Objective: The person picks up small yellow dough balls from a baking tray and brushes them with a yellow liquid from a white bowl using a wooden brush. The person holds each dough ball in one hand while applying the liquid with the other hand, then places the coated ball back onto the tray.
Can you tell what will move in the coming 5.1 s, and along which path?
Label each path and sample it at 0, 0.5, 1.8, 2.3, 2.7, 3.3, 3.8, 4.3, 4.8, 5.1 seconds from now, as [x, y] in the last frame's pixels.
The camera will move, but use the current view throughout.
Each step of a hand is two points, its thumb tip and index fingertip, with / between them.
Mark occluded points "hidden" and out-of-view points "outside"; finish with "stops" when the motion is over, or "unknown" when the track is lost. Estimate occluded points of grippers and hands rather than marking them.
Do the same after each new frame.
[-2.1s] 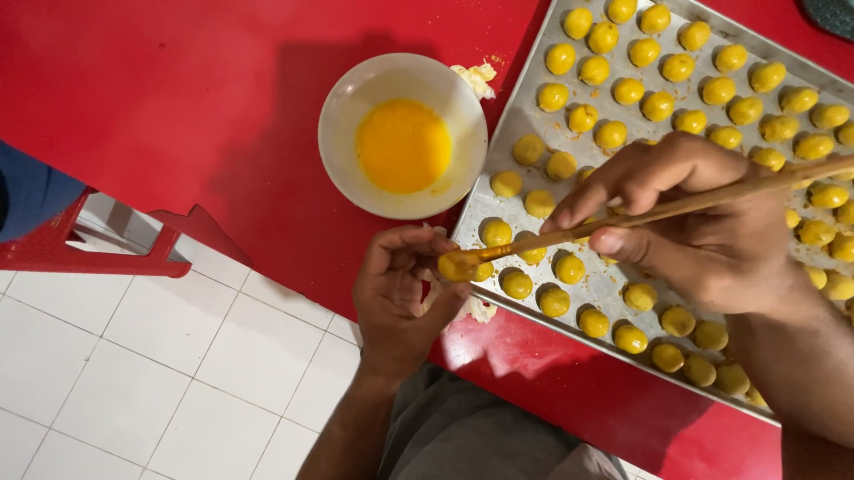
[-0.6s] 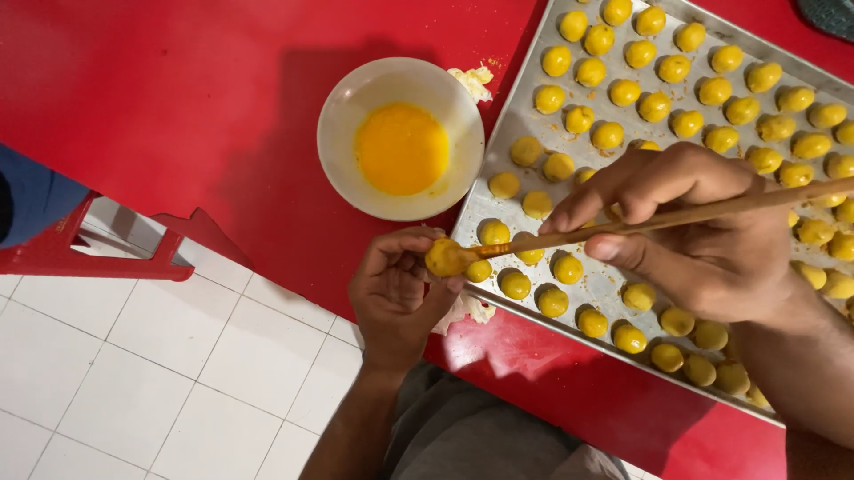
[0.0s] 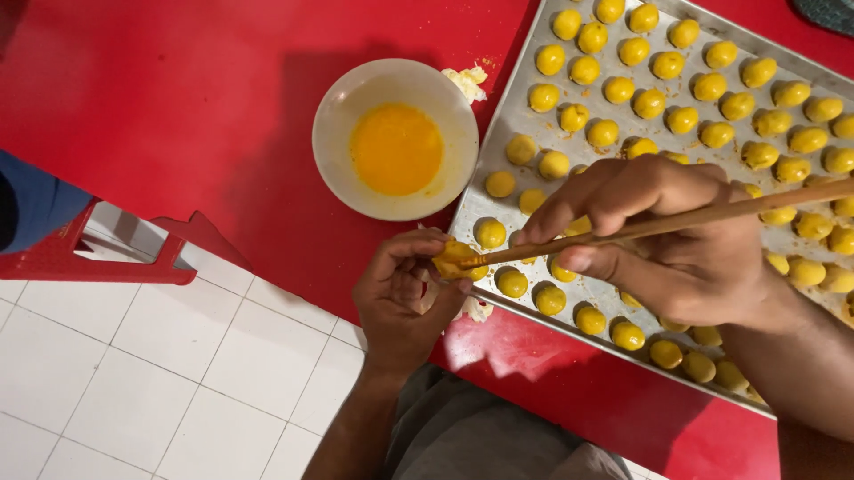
wooden brush: [654, 227] [655, 212] [667, 281] [669, 318] [677, 320] [677, 314] [684, 323] [676, 315] [679, 326] [678, 304]
small yellow dough ball: [452, 260] [437, 254] [435, 249] [439, 250] [445, 256] [446, 254] [451, 256] [439, 247] [442, 255] [449, 261]
left hand: [468, 281]/[439, 250] [445, 283]/[418, 239] [434, 272]/[417, 239] [434, 274]/[420, 229] [430, 276]/[431, 239] [430, 269]/[427, 231] [430, 266]/[437, 236] [420, 262]/[424, 233] [426, 267]/[425, 238] [437, 275]/[430, 244]
right hand: [568, 256]/[600, 234] [599, 236]/[626, 210] [599, 291]/[611, 284] [612, 308]/[605, 317] [617, 323]/[610, 323] [623, 304]/[608, 314] [627, 315]/[605, 322] [609, 295]/[598, 313] [611, 305]/[590, 324] [623, 293]/[607, 301]

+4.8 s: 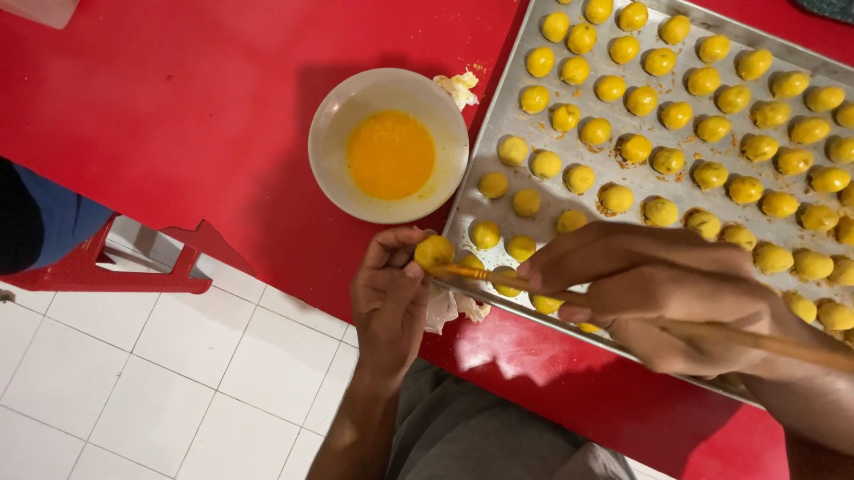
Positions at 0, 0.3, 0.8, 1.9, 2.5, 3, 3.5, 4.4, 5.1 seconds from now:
wooden brush: [647, 313] [646, 291] [641, 335] [646, 320] [646, 302] [633, 305] [649, 296] stops
small yellow dough ball: [434, 255] [439, 260] [432, 256] [428, 265] [449, 279] [465, 285] [439, 267] [451, 264] [466, 280]
left hand: [417, 266]/[417, 239] [427, 274]/[421, 244] [422, 271]/[411, 241] [418, 280]/[398, 245] [439, 291]/[420, 249] [456, 299]/[432, 250] [423, 283]/[413, 239] [440, 279]/[421, 248] [458, 292]/[436, 248]
right hand: [584, 296]/[563, 314] [595, 283]/[578, 292] [566, 322]/[551, 325] [589, 321]/[580, 323] [675, 310]/[601, 317] [580, 298]/[564, 318] [623, 312]/[620, 303] [582, 304]/[587, 309] [652, 307]/[606, 304]

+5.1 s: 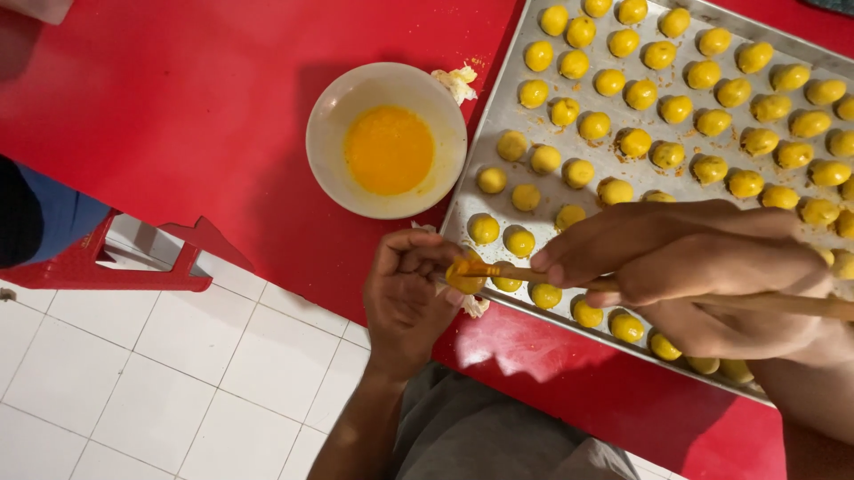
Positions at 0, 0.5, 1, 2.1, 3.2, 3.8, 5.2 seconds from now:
wooden brush: [654, 289] [649, 289] [653, 298] [663, 294] [664, 298] [654, 302] [708, 315]
small yellow dough ball: [464, 275] [455, 270] [432, 250] [465, 258] [450, 252] [457, 254] [478, 256]
left hand: [457, 287]/[434, 244] [445, 285]/[422, 241] [417, 270]/[409, 238] [465, 280]/[447, 248] [458, 277]/[427, 246] [469, 283]/[440, 238] [465, 278]/[475, 241]
right hand: [650, 299]/[604, 297] [661, 304]/[612, 299] [640, 300]/[588, 304] [698, 298]/[605, 310] [631, 316]/[616, 316] [619, 305]/[590, 316] [756, 356]/[743, 366]

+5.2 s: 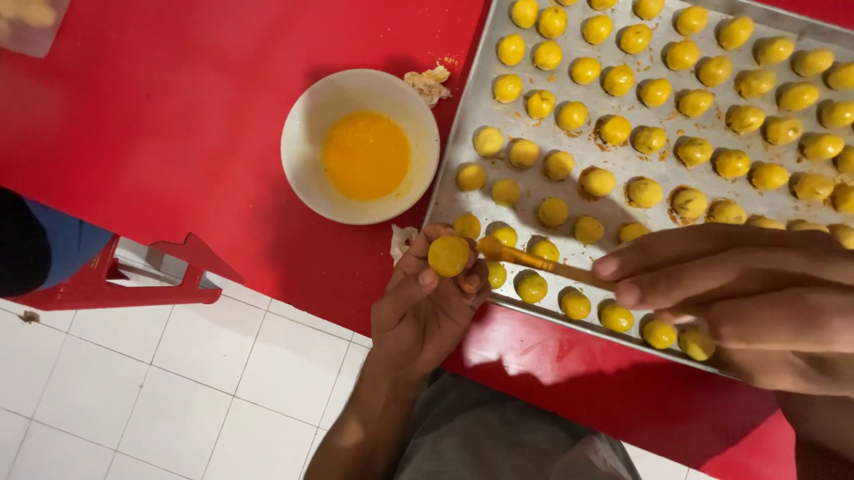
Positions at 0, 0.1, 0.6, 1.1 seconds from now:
wooden brush: [667, 301] [684, 294] [787, 290] [852, 277]
small yellow dough ball: [448, 255] [460, 256] [567, 274] [605, 265]
left hand: [435, 277]/[445, 239] [445, 279]/[451, 240] [563, 297]/[546, 251] [600, 287]/[591, 245]
right hand: [714, 341]/[703, 351] [729, 322]/[689, 312] outside/[846, 320] outside

